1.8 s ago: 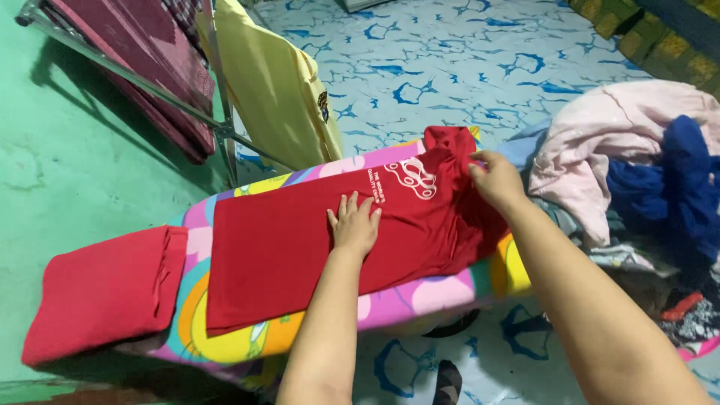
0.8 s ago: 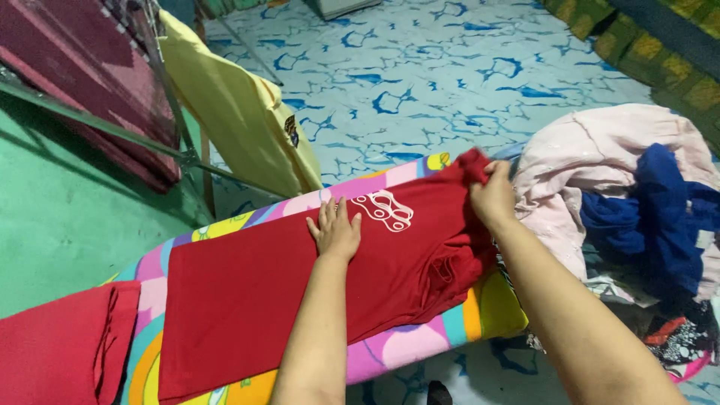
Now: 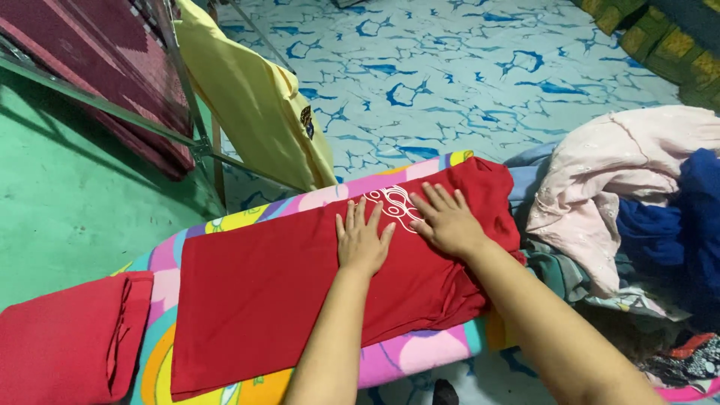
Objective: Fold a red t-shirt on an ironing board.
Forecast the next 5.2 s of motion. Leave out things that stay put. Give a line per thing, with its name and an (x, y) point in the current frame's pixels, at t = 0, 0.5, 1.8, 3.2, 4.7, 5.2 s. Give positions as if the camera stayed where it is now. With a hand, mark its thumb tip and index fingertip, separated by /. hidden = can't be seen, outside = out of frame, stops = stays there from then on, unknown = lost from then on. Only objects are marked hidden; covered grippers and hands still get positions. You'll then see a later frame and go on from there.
red t-shirt with white print: (332, 281) (342, 275) (343, 285) (361, 274) (349, 281) (345, 275)
left hand: (393, 225)/(380, 203) (323, 220)/(314, 205) (259, 237)/(244, 226) (265, 292)/(243, 269) (489, 299)/(483, 281) (464, 268)/(463, 259)
right hand: (415, 226)/(410, 199) (395, 235)/(400, 205) (295, 269)/(304, 230) (285, 306)/(288, 265) (498, 249)/(506, 232) (506, 229)/(503, 215)

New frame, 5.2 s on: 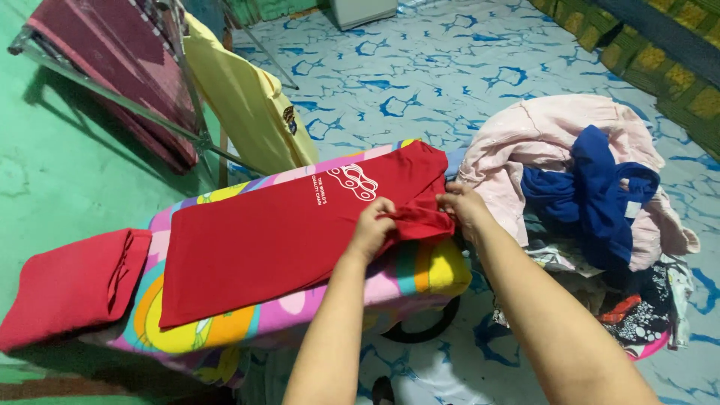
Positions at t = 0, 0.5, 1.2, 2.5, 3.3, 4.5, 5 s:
red t-shirt with white print: (302, 231) (301, 230) (306, 232) (311, 239) stops
left hand: (395, 225)/(395, 217) (384, 218)/(391, 201) (394, 185)/(398, 198) (380, 169)/(374, 158) (416, 233)/(407, 206) (389, 228)/(392, 234) (405, 235)/(400, 228)
right hand: (438, 199)/(439, 190) (436, 199)/(439, 200) (441, 189)/(445, 192) (436, 144)/(451, 137) (464, 205)/(471, 192) (446, 261)/(434, 243) (453, 252)/(452, 251)

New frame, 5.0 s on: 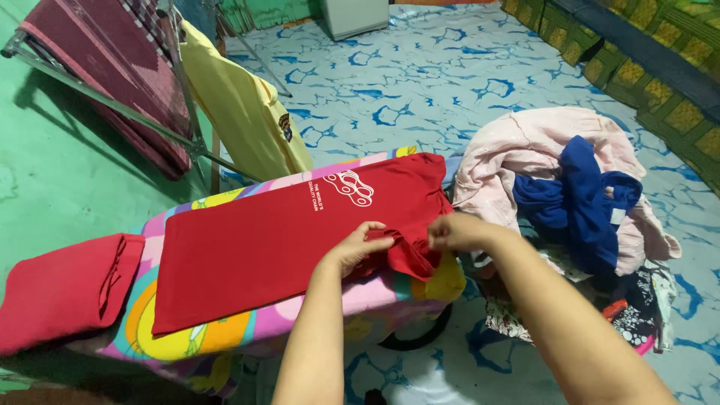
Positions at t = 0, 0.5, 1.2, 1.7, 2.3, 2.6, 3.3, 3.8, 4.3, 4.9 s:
left hand: (387, 233)/(384, 227) (350, 211)/(353, 215) (348, 218)/(330, 223) (336, 217)/(327, 220) (329, 218)/(316, 213) (337, 229)/(321, 213) (395, 238)/(393, 232) (380, 226)/(340, 196) (340, 214)/(331, 211) (340, 209)/(334, 214)
right hand: (435, 250)/(434, 249) (415, 162)/(413, 153) (423, 192)/(429, 174) (365, 180)/(372, 172) (375, 225)/(373, 197) (414, 214)/(420, 190) (432, 246)/(422, 236) (410, 200)/(416, 195) (381, 187)/(395, 185) (379, 177)/(388, 176)

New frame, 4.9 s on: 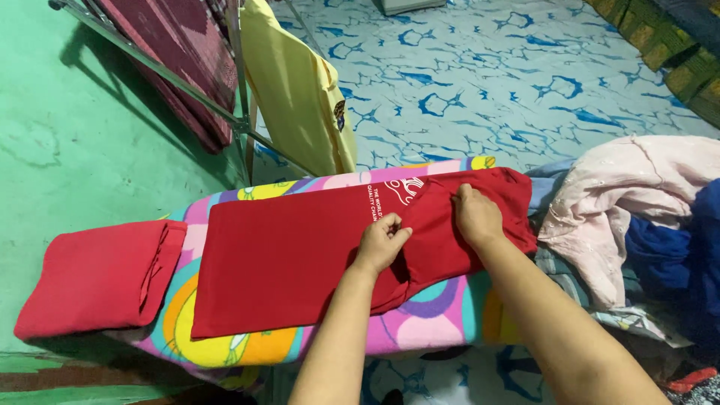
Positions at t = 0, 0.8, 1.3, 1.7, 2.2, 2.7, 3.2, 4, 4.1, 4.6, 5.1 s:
left hand: (409, 232)/(400, 235) (443, 236)/(432, 213) (463, 273)/(453, 233) (489, 209)/(478, 201) (504, 184)/(493, 176) (466, 190)/(458, 178) (448, 187)/(440, 181) (402, 236)/(384, 229) (395, 231)/(381, 228) (449, 264)/(428, 231) (484, 273)/(466, 228)
right hand: (454, 198)/(464, 197) (512, 229)/(520, 232) (517, 235)/(533, 241) (538, 223)/(544, 230) (532, 243)/(546, 236) (510, 227)/(516, 218) (476, 246)/(485, 218) (451, 270)/(455, 232) (445, 272)/(451, 234) (484, 258)/(497, 227) (504, 241)/(522, 239)

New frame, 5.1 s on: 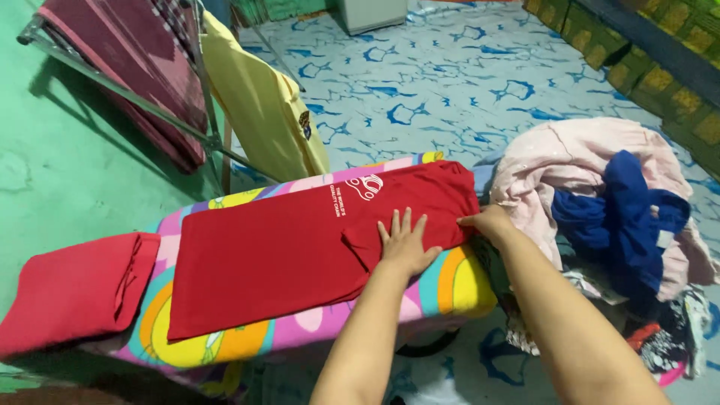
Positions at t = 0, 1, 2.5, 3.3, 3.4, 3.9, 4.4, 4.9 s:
red t-shirt with white print: (321, 247) (301, 243) (295, 238) (298, 233) (295, 234) (281, 246) (271, 237) (274, 235)
left hand: (439, 251)/(422, 214) (358, 238)/(357, 235) (308, 183)/(303, 191) (325, 229)/(312, 241) (320, 225)/(307, 235) (255, 263)/(239, 282) (313, 244)/(279, 270) (347, 251)/(331, 248)
right hand: (460, 225)/(478, 223) (372, 163)/(365, 168) (351, 206)/(345, 178) (314, 187)/(317, 177) (309, 179)/(314, 172) (295, 212)/(286, 189) (323, 212)/(308, 194) (342, 172)/(341, 163)

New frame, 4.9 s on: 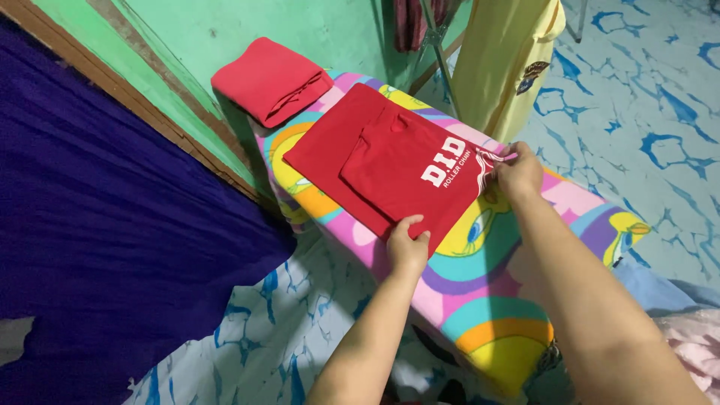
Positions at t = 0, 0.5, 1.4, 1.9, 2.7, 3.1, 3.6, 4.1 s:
red t-shirt with white print: (390, 165) (389, 169) (392, 163) (402, 192) (403, 193) (397, 194) (396, 184) (395, 173)
left hand: (427, 232)/(419, 217) (433, 244)/(411, 217) (424, 248)/(422, 218) (425, 270)/(422, 271) (415, 116)/(408, 118) (430, 177)/(427, 149) (413, 242)/(401, 213) (437, 274)/(425, 232)
right hand: (496, 165)/(504, 156) (456, 190)/(465, 165) (502, 164)/(511, 165) (507, 199)/(513, 193) (464, 159)/(470, 157) (466, 164)/(470, 149) (494, 199)/(480, 177) (511, 200)/(485, 185)

